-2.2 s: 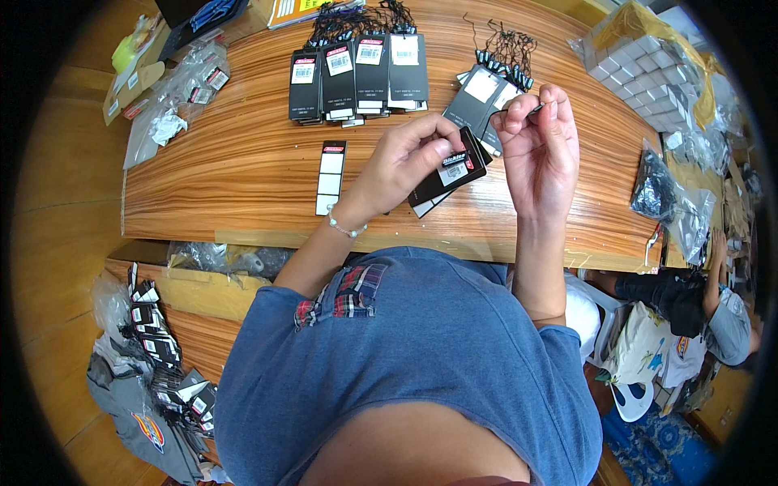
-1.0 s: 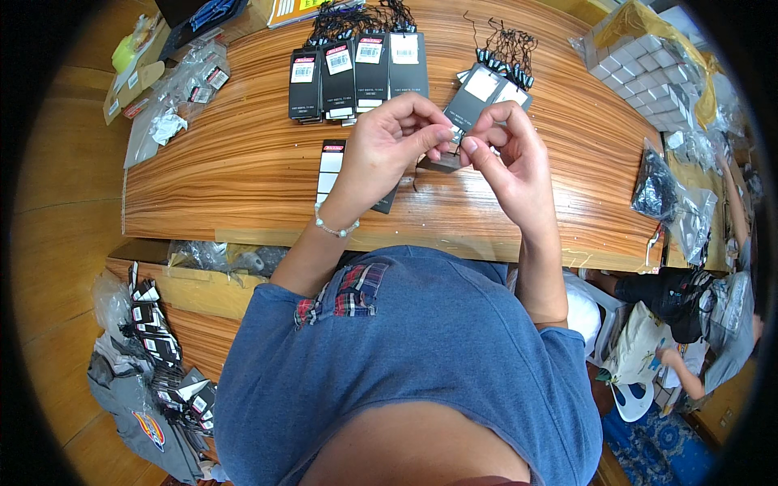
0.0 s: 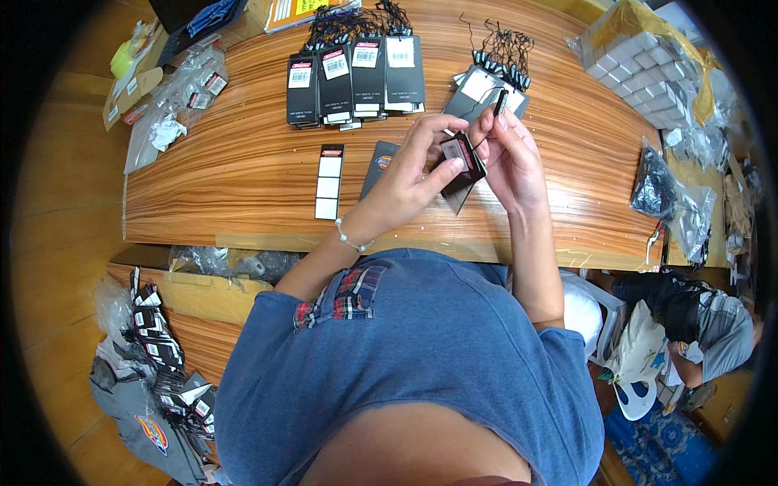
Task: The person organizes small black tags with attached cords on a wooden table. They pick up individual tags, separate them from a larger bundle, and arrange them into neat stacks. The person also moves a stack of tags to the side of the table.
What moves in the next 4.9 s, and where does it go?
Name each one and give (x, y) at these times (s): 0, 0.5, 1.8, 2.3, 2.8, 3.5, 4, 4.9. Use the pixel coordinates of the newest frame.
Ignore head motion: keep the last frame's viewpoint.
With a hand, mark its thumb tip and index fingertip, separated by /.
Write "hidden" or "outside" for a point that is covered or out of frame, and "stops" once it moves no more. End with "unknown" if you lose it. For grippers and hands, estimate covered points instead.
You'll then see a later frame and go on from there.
black hang tag with cord: (459, 168) (463, 181) (500, 118) stops
left hand: (458, 156)/(461, 129) (474, 157)/(493, 140) (388, 202)/(378, 143) (263, 203)/(241, 182) (261, 204)/(249, 188) (260, 211)/(252, 194) (264, 212)/(255, 193) (265, 204)/(255, 185)
right hand: (503, 118)/(487, 123) (588, 112)/(573, 119) (570, 70)/(564, 71) (574, 214)/(589, 194) (573, 216)/(589, 196) (572, 223)/(588, 200) (571, 223)/(587, 200) (566, 213)/(582, 193)

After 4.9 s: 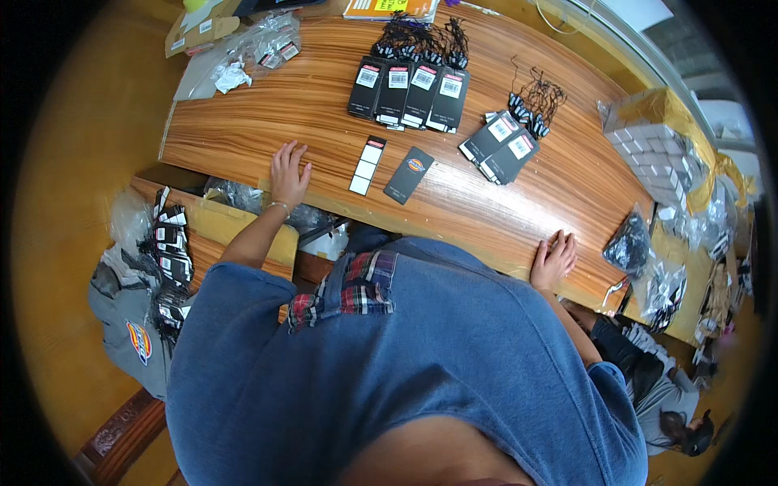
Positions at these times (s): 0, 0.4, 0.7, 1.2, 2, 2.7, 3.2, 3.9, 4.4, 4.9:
thick stack of black corded tags: (365, 87) (365, 87) (365, 87) (365, 87) (365, 87) (368, 89) (368, 89) (368, 88) (348, 88) (320, 101)
left hand: (309, 164)/(304, 146) (310, 162)/(304, 144) (310, 138)/(295, 121) (126, 477)/outside (218, 191)/(340, 120) (380, 88)/(376, 87) (380, 89)/(377, 88) (379, 88)/(375, 84) (358, 84)/(355, 80) (315, 102)/(329, 95)
right hand: (545, 242)/(563, 231) (547, 241)/(563, 231) (561, 227)/(568, 219) (469, 428)/(466, 406) (567, 445)/(549, 393) (497, 198)/(491, 191) (495, 196)/(489, 191) (497, 199)/(492, 194) (497, 203)/(491, 198) (455, 183)/(448, 176)

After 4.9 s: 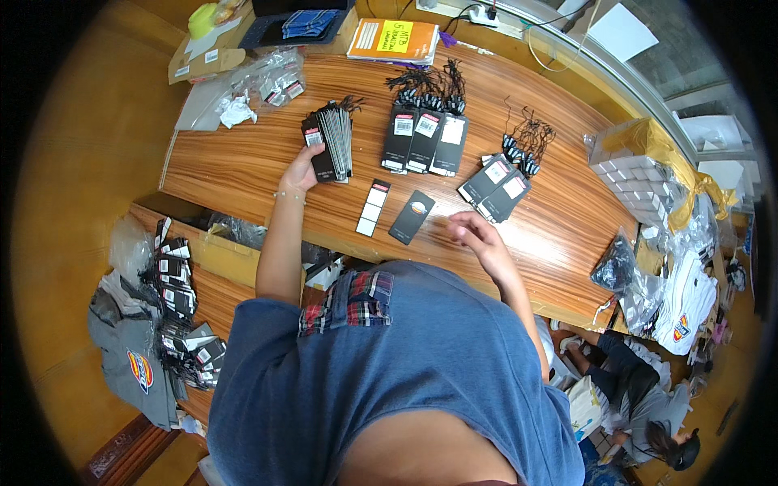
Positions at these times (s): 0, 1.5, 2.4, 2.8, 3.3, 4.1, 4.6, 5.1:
thick stack of black corded tags: (328, 145) (377, 223) (377, 217) (376, 218) (377, 219) (387, 212) (411, 151) (400, 154)
stack of black corded tags: (449, 143) (454, 144) (453, 146) (453, 145) (455, 147) (465, 148) (469, 141) (492, 118)
left hand: (323, 146)/(335, 137) (372, 222)/(397, 203) (373, 215)/(394, 201) (374, 217)/(396, 203) (375, 216)/(396, 203) (389, 209)/(406, 195) (417, 145)/(429, 141) (398, 145)/(419, 138)
right hand: (458, 228)/(451, 220) (457, 132)/(462, 130) (451, 131)/(451, 127) (452, 132)/(452, 128) (454, 132)/(456, 125) (461, 132)/(467, 123) (467, 121)/(470, 115) (497, 98)/(490, 97)

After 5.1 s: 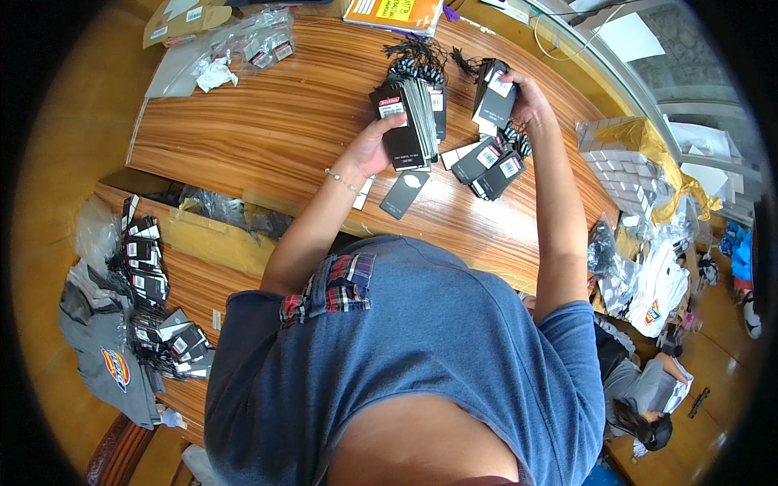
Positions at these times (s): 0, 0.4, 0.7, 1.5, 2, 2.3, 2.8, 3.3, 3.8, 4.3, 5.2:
thick stack of black corded tags: (405, 124) (377, 126) (316, 147) (351, 226) (452, 280) (477, 269) (488, 251) (493, 246) (494, 252) (496, 266) (552, 272)
stack of black corded tags: (495, 97) (536, 90) (593, 189) (544, 254) (531, 261) (533, 258) (537, 262) (543, 268) stops
left hand: (404, 115)/(423, 109) (368, 113)/(395, 99) (290, 148)/(329, 112) (333, 235)/(352, 191) (451, 282)/(455, 253) (478, 267)/(483, 250) (493, 249)/(498, 239) (499, 249)/(501, 233) (503, 256)/(499, 235) (497, 235)/(493, 230) (502, 240)/(525, 268)
right hand: (502, 78)/(494, 76) (545, 69)/(538, 65) (613, 174)/(600, 163) (554, 241)/(550, 232) (532, 255)/(532, 234) (532, 250)/(536, 230) (538, 257)/(549, 233) (553, 255)/(569, 237) (485, 276)/(504, 231) (491, 274)/(494, 231) (558, 239)/(536, 248)

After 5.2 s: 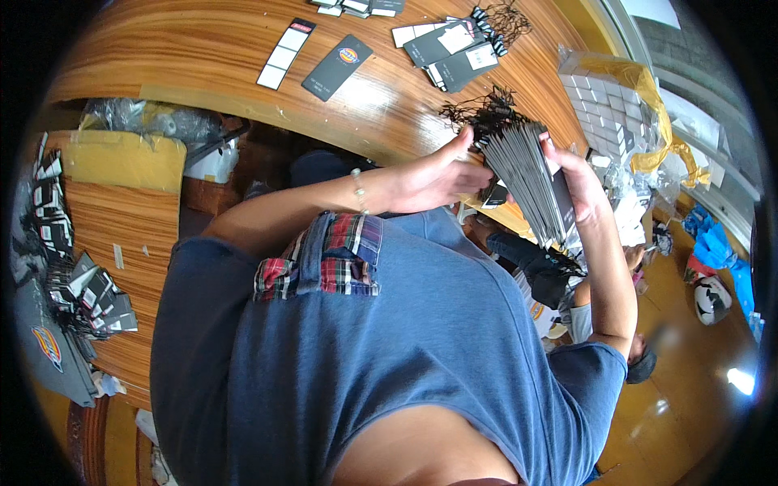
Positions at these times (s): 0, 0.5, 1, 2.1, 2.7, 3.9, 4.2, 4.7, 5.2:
thick stack of black corded tags: (532, 182) (516, 216) (522, 232) (519, 218) (488, 199) (485, 212) (486, 205) (490, 192) (486, 197)
stack of black corded tags: (494, 192) (494, 192) (494, 192) (494, 192) (494, 192) (484, 169) (482, 167) (478, 156) (480, 154)
left hand: (466, 132)/(491, 174) (453, 93)/(458, 108) (417, 81)/(419, 94) (440, 81)/(498, 107) (481, 34)/(467, 74) (522, 125)/(477, 156) (515, 120)/(471, 152) (518, 110)/(474, 142) (511, 110)/(468, 147)
right hand: (547, 140)/(511, 149) (520, 181)/(497, 194) (536, 196)/(500, 203) (548, 184)/(503, 180) (490, 197)/(482, 145) (489, 163)/(496, 147) (480, 160)/(492, 153) (468, 162)/(498, 149) (468, 168)/(487, 138)

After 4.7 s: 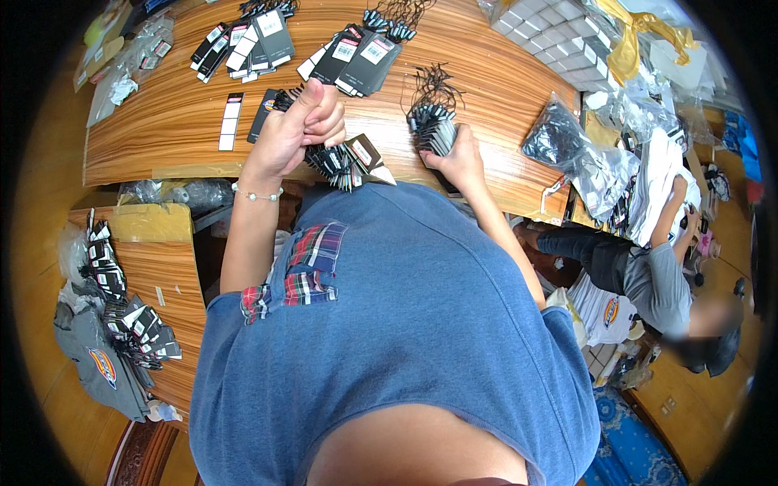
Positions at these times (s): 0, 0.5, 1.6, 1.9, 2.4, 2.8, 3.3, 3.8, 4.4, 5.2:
thick stack of black corded tags: (350, 160) (342, 166) (320, 151) (331, 159) (335, 157) (329, 156) (334, 148) (331, 145) (336, 134) (335, 132)
stack of black corded tags: (440, 146) (434, 142) (527, 122) (552, 98) (513, 60) (492, 68) (511, 141) (509, 123) (502, 119) (481, 150)
left hand: (310, 75)/(306, 124) (299, 80)/(300, 131) (325, 55)/(328, 100) (374, 70)/(377, 107) (348, 55)/(403, 94) (365, 63)/(386, 108) (374, 63)/(371, 101) (381, 70)/(374, 100) (377, 60)/(376, 85) (368, 52)/(372, 77)
right hand: (427, 154)/(458, 130) (428, 161)/(429, 122) (510, 71)/(499, 86) (517, 20)/(511, 44) outside/(452, 31) outside/(451, 52) (539, 84)/(503, 115) (561, 73)/(489, 92) (554, 68)/(472, 84) (528, 100)/(456, 112)

